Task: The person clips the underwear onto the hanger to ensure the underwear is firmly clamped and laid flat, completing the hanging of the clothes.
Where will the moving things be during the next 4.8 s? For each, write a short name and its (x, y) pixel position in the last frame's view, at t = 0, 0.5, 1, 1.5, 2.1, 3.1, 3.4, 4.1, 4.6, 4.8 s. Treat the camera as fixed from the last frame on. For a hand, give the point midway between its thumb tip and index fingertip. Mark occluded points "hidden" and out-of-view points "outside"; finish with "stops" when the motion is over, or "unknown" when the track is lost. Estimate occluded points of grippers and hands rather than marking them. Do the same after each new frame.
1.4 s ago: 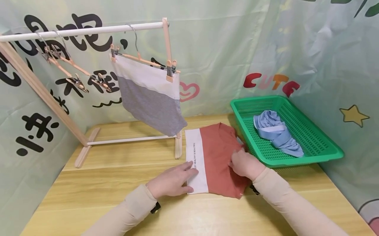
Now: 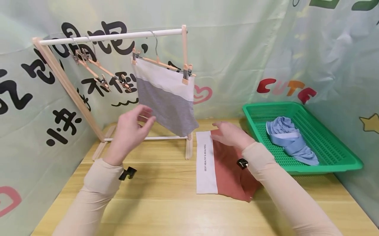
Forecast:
wooden clip hanger: (104, 69) (104, 69) (104, 69) (105, 70) (116, 68) (108, 66) (110, 67) (117, 89) (127, 93) (132, 93)
left hand: (157, 116) (127, 86) (133, 76) (130, 80) (122, 78) (110, 84) (109, 89) (113, 120) (119, 130) (124, 131)
right hand: (215, 130) (206, 117) (196, 111) (192, 111) (192, 112) (191, 113) (193, 112) (194, 114) (195, 115) (197, 116)

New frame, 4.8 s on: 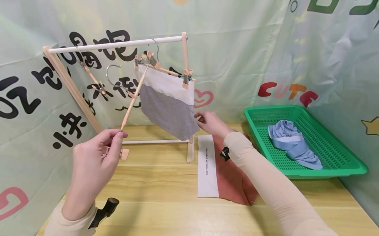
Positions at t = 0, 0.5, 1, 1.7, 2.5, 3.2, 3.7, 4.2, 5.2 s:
wooden clip hanger: (134, 98) (160, 95) (206, 120) (206, 155) (199, 159) (195, 159) stops
left hand: (125, 135) (149, 136) (191, 154) (196, 175) (193, 180) (194, 180) (194, 185) (191, 190) (188, 189)
right hand: (198, 120) (210, 127) (229, 142) (238, 155) (234, 161) (231, 165) (212, 196) stops

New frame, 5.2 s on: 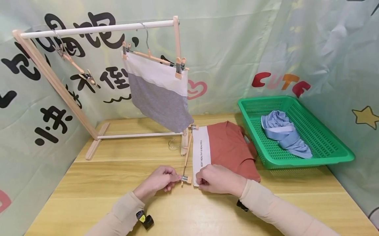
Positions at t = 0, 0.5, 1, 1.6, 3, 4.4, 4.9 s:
left hand: (182, 181) (184, 182) (187, 182) (187, 181) (190, 182) (196, 129) (197, 130)
right hand: (204, 189) (206, 189) (206, 189) (206, 188) (204, 187) (207, 137) (205, 132)

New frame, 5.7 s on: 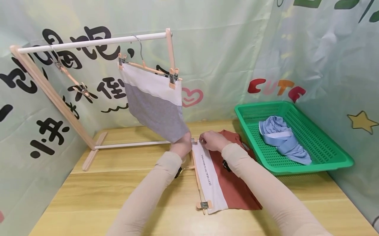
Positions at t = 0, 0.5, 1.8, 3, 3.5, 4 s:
wooden clip hanger: (196, 170) (195, 174) (192, 177) (193, 176) stops
left hand: (190, 144) (186, 146) (182, 151) (183, 150) (185, 149) (187, 149)
right hand: (204, 143) (199, 145) (192, 148) (191, 143) stops

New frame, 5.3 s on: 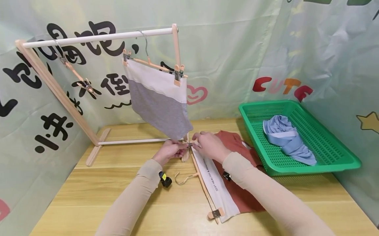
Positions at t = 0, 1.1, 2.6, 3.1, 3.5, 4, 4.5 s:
rust-red underwear with white waistband: (228, 180) (231, 168) (232, 175) (228, 182) (220, 182) (199, 174) (179, 176)
wooden clip hanger: (199, 174) (199, 175) (197, 175) (190, 177) (184, 176) (165, 163) (145, 164)
left hand: (191, 148) (190, 148) (204, 188) (195, 186) (190, 186) (172, 173) (152, 173)
right hand: (196, 144) (205, 185) (203, 114) (187, 81) (181, 80) (183, 83) (183, 84)

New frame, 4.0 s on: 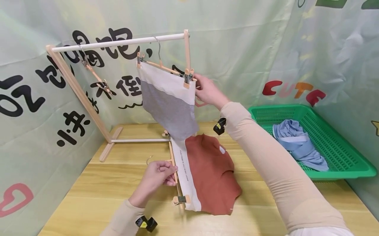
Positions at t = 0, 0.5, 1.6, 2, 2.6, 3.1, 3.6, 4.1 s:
rust-red underwear with white waistband: (205, 174) (186, 175) (131, 152) (136, 136) (124, 118) (126, 108) (127, 104) (131, 105)
wooden clip hanger: (174, 162) (154, 161) (116, 126) (120, 105) (113, 80) (113, 68) (117, 65) (122, 69)
left hand: (180, 172) (160, 170) (120, 137) (121, 113) (116, 84) (115, 74) (119, 69) (125, 72)

